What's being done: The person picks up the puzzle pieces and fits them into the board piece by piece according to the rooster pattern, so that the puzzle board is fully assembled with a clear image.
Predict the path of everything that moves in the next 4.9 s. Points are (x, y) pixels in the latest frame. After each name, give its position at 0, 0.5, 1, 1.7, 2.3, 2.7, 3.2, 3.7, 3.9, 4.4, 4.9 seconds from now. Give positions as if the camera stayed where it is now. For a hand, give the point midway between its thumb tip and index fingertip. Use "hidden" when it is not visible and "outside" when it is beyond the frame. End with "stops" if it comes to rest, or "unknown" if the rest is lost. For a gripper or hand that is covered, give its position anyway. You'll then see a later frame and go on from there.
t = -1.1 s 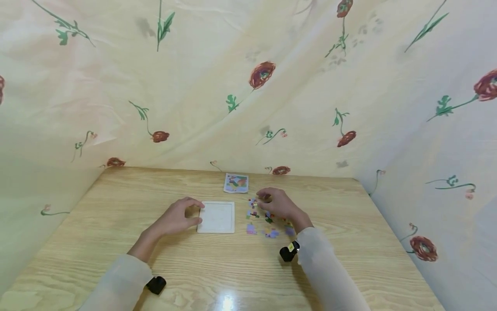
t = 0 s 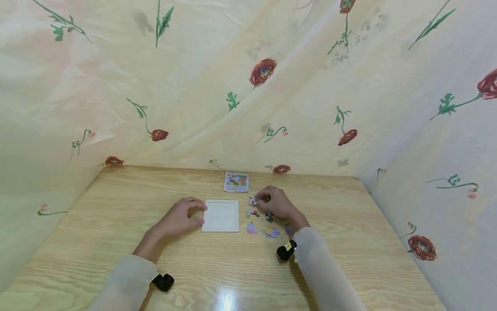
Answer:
purple rooster-head puzzle piece: (252, 200) (241, 200) (225, 203) (214, 205) stops
right hand: (263, 201) (251, 202) (235, 203) (226, 206) (225, 207) (228, 204) (264, 197) (280, 202) stops

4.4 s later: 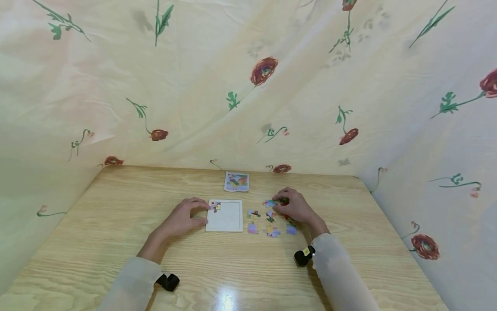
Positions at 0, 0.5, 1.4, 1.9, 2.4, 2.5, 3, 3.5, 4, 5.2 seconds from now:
blue and green puzzle piece: (269, 203) (269, 200) (243, 199) (229, 202) (227, 203) stops
right hand: (280, 205) (279, 201) (253, 200) (241, 203) (237, 205) (237, 205) (236, 207) (234, 207) (233, 208) (293, 198)

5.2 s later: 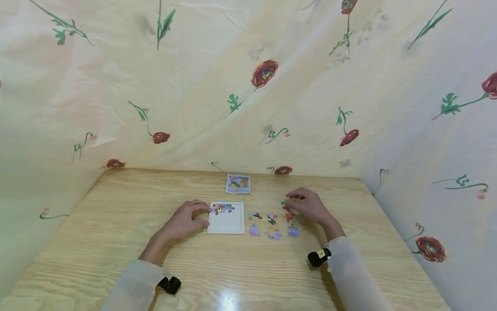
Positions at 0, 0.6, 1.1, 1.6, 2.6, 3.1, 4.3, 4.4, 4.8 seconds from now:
green and red puzzle piece: (286, 205) (286, 205) (286, 206) (286, 203) (261, 200) (247, 203) (237, 208) stops
right hand: (294, 200) (296, 204) (297, 206) (295, 203) (270, 201) (257, 203) (247, 208) stops

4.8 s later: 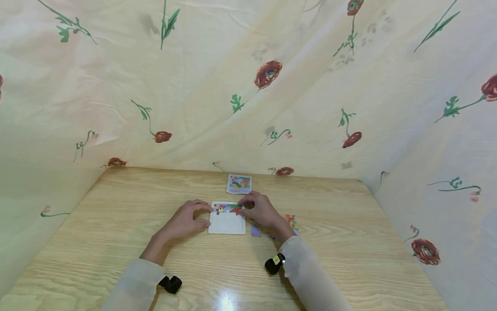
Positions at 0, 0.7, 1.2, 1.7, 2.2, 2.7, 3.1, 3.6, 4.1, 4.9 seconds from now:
yellow, blue and red puzzle piece: (256, 217) (256, 217) (256, 217) (256, 217) (256, 217) (254, 215) (245, 212) (232, 213) (221, 214) (219, 215)
right hand: (246, 209) (247, 209) (262, 212) (267, 219) (265, 219) (264, 217) (256, 214) (242, 214) (232, 215) (229, 216)

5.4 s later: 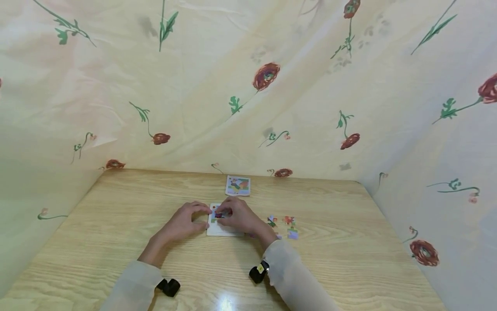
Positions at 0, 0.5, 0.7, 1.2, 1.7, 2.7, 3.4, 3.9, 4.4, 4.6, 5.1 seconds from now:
green rooster-wing puzzle piece: (272, 221) (272, 221) (272, 221) (272, 221) (272, 221) (271, 221) (272, 221) (272, 220) (266, 218) (258, 215) (240, 217)
right hand: (224, 218) (222, 219) (222, 219) (222, 219) (232, 216) (281, 220) (282, 224) (283, 224) (278, 220) (270, 218) (251, 218)

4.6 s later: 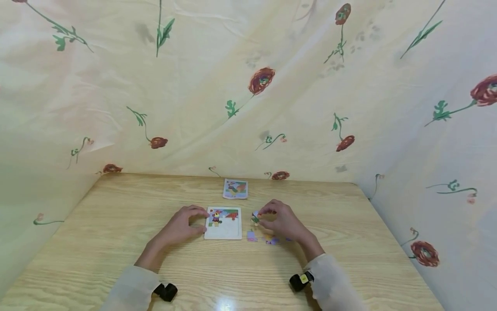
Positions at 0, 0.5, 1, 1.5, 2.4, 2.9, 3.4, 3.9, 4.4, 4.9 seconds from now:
green rooster-wing puzzle piece: (256, 218) (237, 220) (226, 221) stops
right hand: (267, 221) (248, 221) (237, 223) (235, 223) (231, 222) (231, 222) (235, 220) (262, 213) (288, 217) (298, 224)

